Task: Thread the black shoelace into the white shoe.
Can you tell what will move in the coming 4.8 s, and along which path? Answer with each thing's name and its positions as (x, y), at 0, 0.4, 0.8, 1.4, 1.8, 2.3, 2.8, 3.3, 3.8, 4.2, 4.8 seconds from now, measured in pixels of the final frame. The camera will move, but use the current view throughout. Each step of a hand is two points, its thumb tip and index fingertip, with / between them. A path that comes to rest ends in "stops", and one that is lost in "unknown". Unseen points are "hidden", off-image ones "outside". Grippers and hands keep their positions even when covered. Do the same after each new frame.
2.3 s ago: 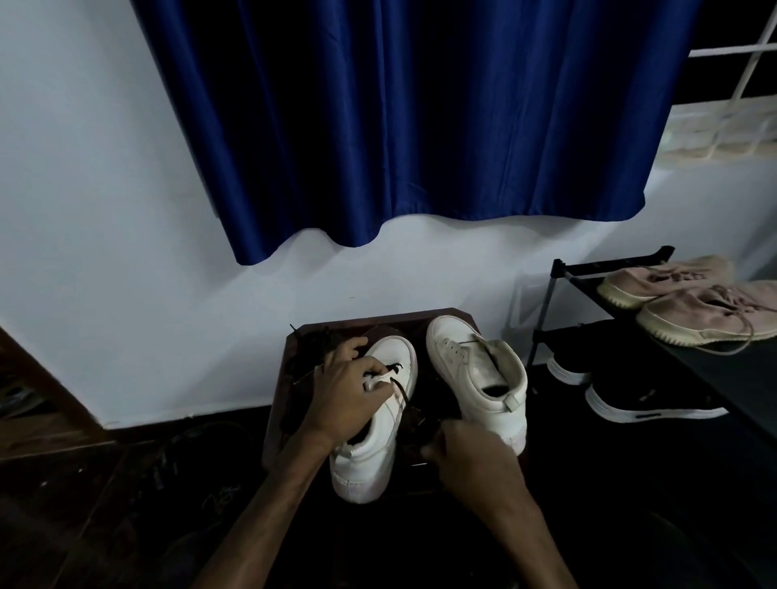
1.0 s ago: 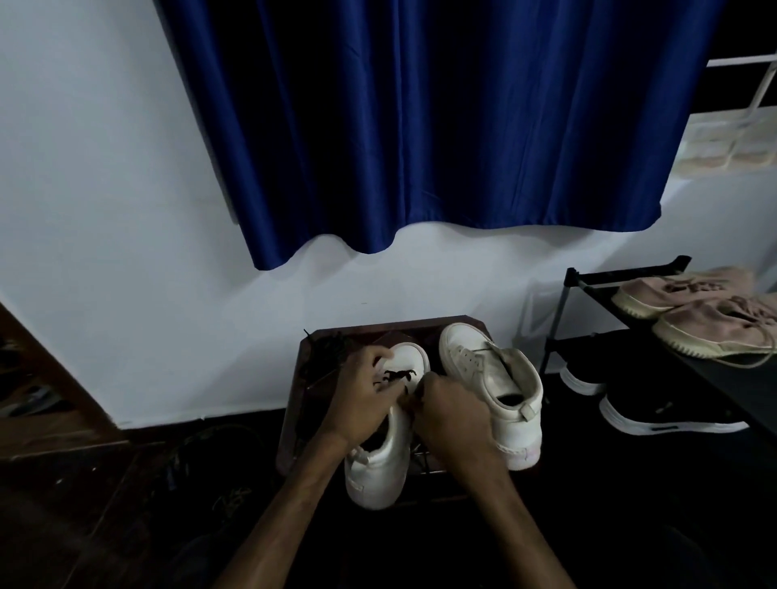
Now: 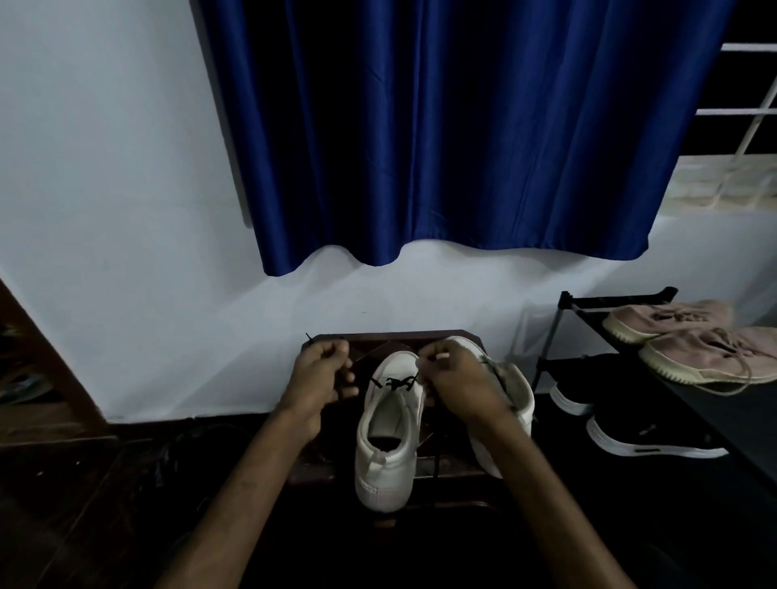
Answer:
white high-top shoe: (390, 431) (390, 431) (390, 431) (388, 432) (386, 433) (390, 433) (410, 429) (402, 431) (390, 429) (383, 428) (389, 430)
black shoelace: (397, 383) (396, 381) (396, 388) (443, 379) (388, 381) (383, 380) (396, 380) (393, 382) (388, 383) (364, 393) (379, 390)
left hand: (347, 346)/(352, 349) (303, 209)/(317, 192) (315, 304)/(326, 294) (388, 385)/(372, 396) (366, 385)/(359, 404) (372, 382)/(368, 402) (389, 390)/(389, 394) (383, 390)/(384, 392) (386, 390)/(384, 390) (292, 397)/(301, 392) (359, 392)/(362, 397)
right hand: (421, 362)/(421, 361) (468, 186)/(450, 165) (494, 177)/(478, 180) (424, 310)/(417, 315) (395, 377)/(395, 379) (375, 386)/(379, 390) (399, 372)/(401, 389) (396, 395)/(391, 392) (386, 393)/(394, 395) (392, 397)/(392, 391) (392, 402)/(399, 392)

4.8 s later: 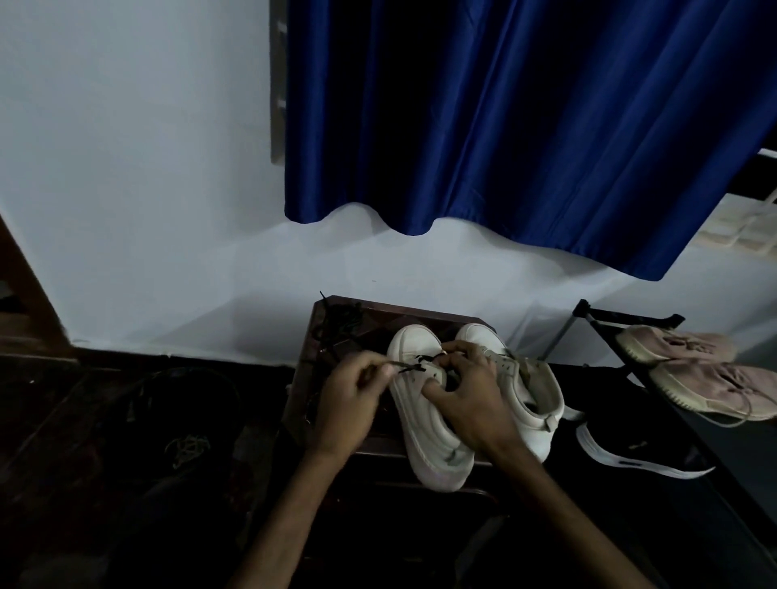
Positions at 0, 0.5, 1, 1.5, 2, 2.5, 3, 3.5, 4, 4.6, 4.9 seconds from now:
white high-top shoe: (427, 409) (426, 408) (424, 411) (435, 409) (435, 409) (435, 409) (435, 409) (440, 412) (444, 411) (444, 414) (419, 409)
black shoelace: (413, 366) (407, 372) (400, 379) (430, 362) (432, 361) (401, 364) (404, 366) (437, 358) (446, 360) (455, 366) (442, 358)
left hand: (391, 364)/(392, 370) (338, 368)/(324, 380) (364, 410)/(349, 414) (355, 430)/(346, 426) (356, 421)/(350, 397) (345, 311)/(347, 322) (362, 269)/(371, 277) (431, 334)/(438, 348) (454, 361)/(448, 365) (453, 355)/(441, 365) (448, 358)/(440, 364)
right hand: (423, 381)/(427, 370) (427, 385)/(430, 360) (410, 355)/(406, 350) (374, 378)/(371, 367) (361, 365)/(362, 357) (372, 317)/(378, 317) (386, 316)/(389, 298) (457, 362)/(458, 374) (471, 369)/(467, 385) (467, 366)/(467, 386) (457, 374)/(442, 381)

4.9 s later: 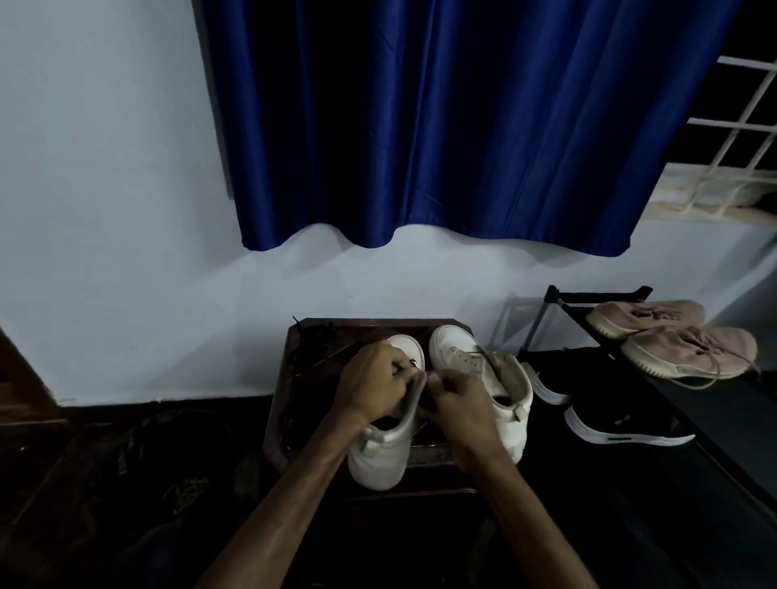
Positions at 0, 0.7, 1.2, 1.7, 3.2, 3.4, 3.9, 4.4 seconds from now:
left hand: (416, 364)/(410, 371) (404, 378)/(397, 377) (402, 378)/(396, 375) (402, 380)/(398, 375) (400, 381)/(396, 374) (400, 382)/(396, 372) (402, 376)/(399, 370) (367, 368)/(378, 377)
right hand: (427, 379)/(414, 387) (437, 430)/(431, 439) (411, 387)/(415, 402) (407, 380)/(414, 399) (402, 384)/(415, 388) (413, 389)/(417, 392) (401, 381)/(407, 376) (405, 395)/(409, 400)

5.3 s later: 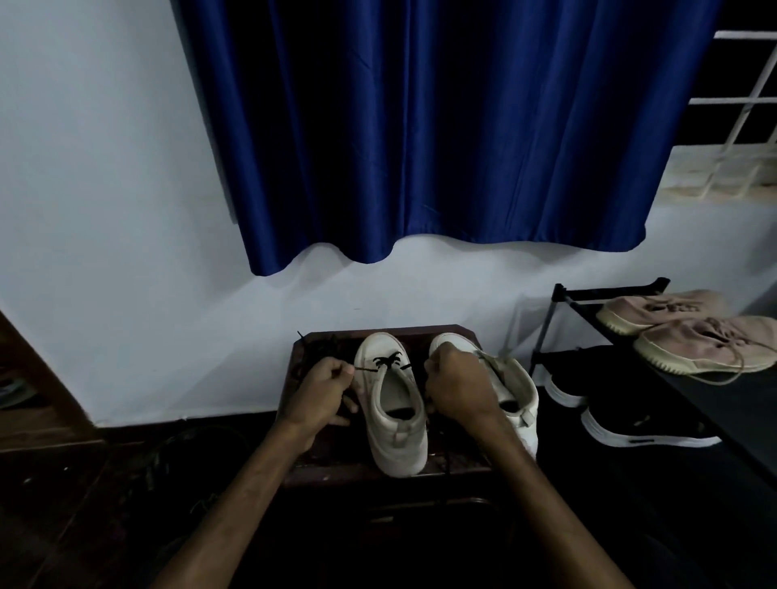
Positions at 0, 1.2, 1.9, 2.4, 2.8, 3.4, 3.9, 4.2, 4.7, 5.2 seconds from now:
black shoelace: (388, 362) (401, 364) (380, 362) (375, 363) (452, 359) (384, 364) (370, 369) (373, 369) (356, 385) (366, 388)
left hand: (351, 365)/(355, 373) (329, 371)/(311, 363) (367, 370)/(372, 376) (365, 369)/(372, 374) (366, 368)/(374, 376) (371, 375)/(374, 380) (361, 375)/(358, 371) (356, 383)/(357, 386) (236, 398)/(242, 408) (352, 428)/(337, 449)
right hand: (425, 361)/(437, 363) (508, 229)/(500, 245) (386, 364)/(387, 364) (378, 368)/(375, 370) (374, 368)/(383, 349) (389, 379)/(393, 372) (391, 380)/(391, 374) (391, 383)/(392, 370) (394, 385)/(393, 359) (366, 365)/(370, 365)

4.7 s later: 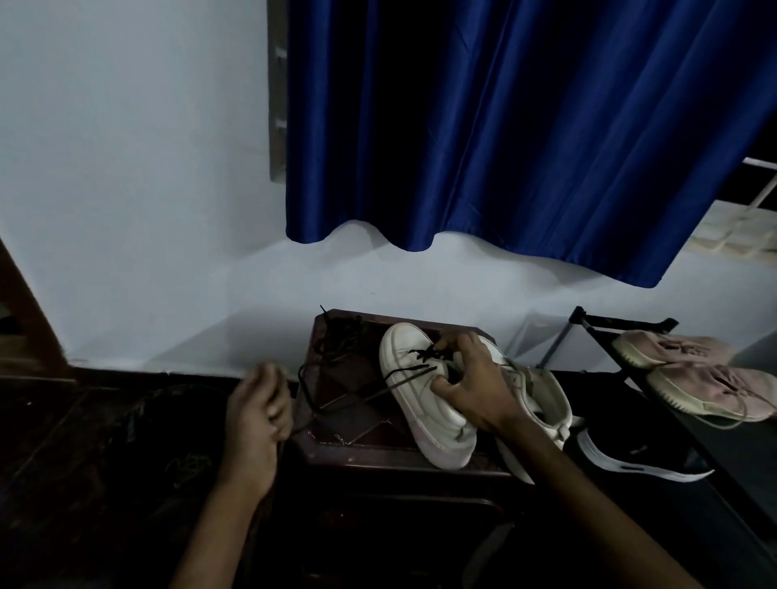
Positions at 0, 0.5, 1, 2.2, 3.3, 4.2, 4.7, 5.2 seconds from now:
white high-top shoe: (426, 397) (427, 397) (430, 397) (427, 398) (433, 411) stops
black shoelace: (403, 373) (402, 376) (412, 353) (401, 360) (434, 361) (437, 358) (453, 364) (454, 368)
left hand: (278, 364)/(285, 376) (383, 414)/(364, 433) (382, 413)/(366, 429) (333, 189)/(358, 198) (428, 337)/(446, 335) (445, 343)/(447, 355) (444, 359)/(449, 363) (449, 362)/(447, 362)
right hand: (436, 378)/(435, 352) (409, 354)/(408, 354) (400, 286)/(394, 303) (424, 374)/(417, 370) (442, 373)/(439, 358) (442, 357)/(459, 346) (464, 367)/(462, 379) (465, 372)/(457, 376)

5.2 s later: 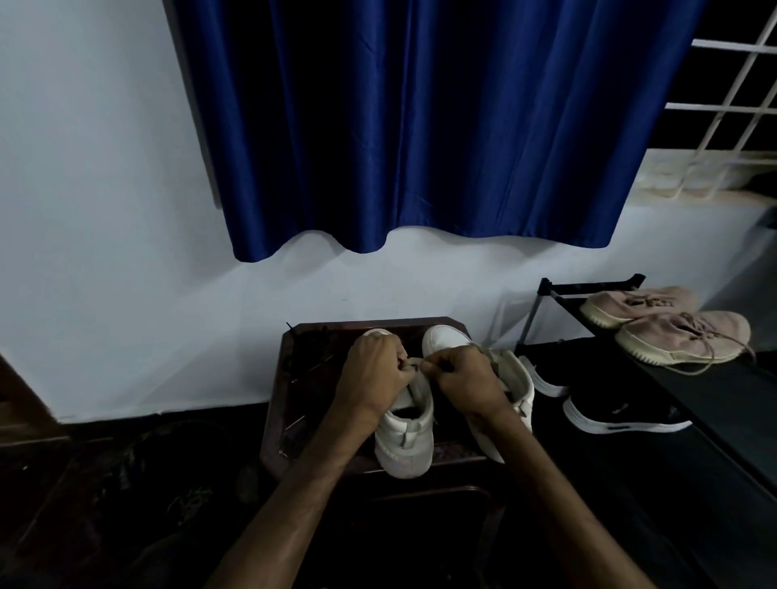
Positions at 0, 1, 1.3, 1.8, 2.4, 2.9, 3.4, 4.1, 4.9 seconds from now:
white high-top shoe: (402, 408) (366, 408) stops
black shoelace: (413, 363) (390, 362) (389, 370) (390, 365) (387, 361) stops
left hand: (406, 358)/(404, 359) (385, 363)/(377, 367) (382, 370)/(379, 371) (380, 370)/(377, 372) (376, 365)/(378, 366) (371, 340)/(362, 342) (356, 345)/(356, 347) (344, 357)/(329, 388) (349, 163)/(375, 182)
right hand: (424, 365)/(418, 370) (379, 363)/(387, 381) (414, 390)/(408, 401) (396, 384)/(405, 389) (389, 377)/(395, 380) (390, 379)/(396, 385) (385, 376)/(394, 381) (401, 377)/(408, 398) (425, 202)/(393, 187)

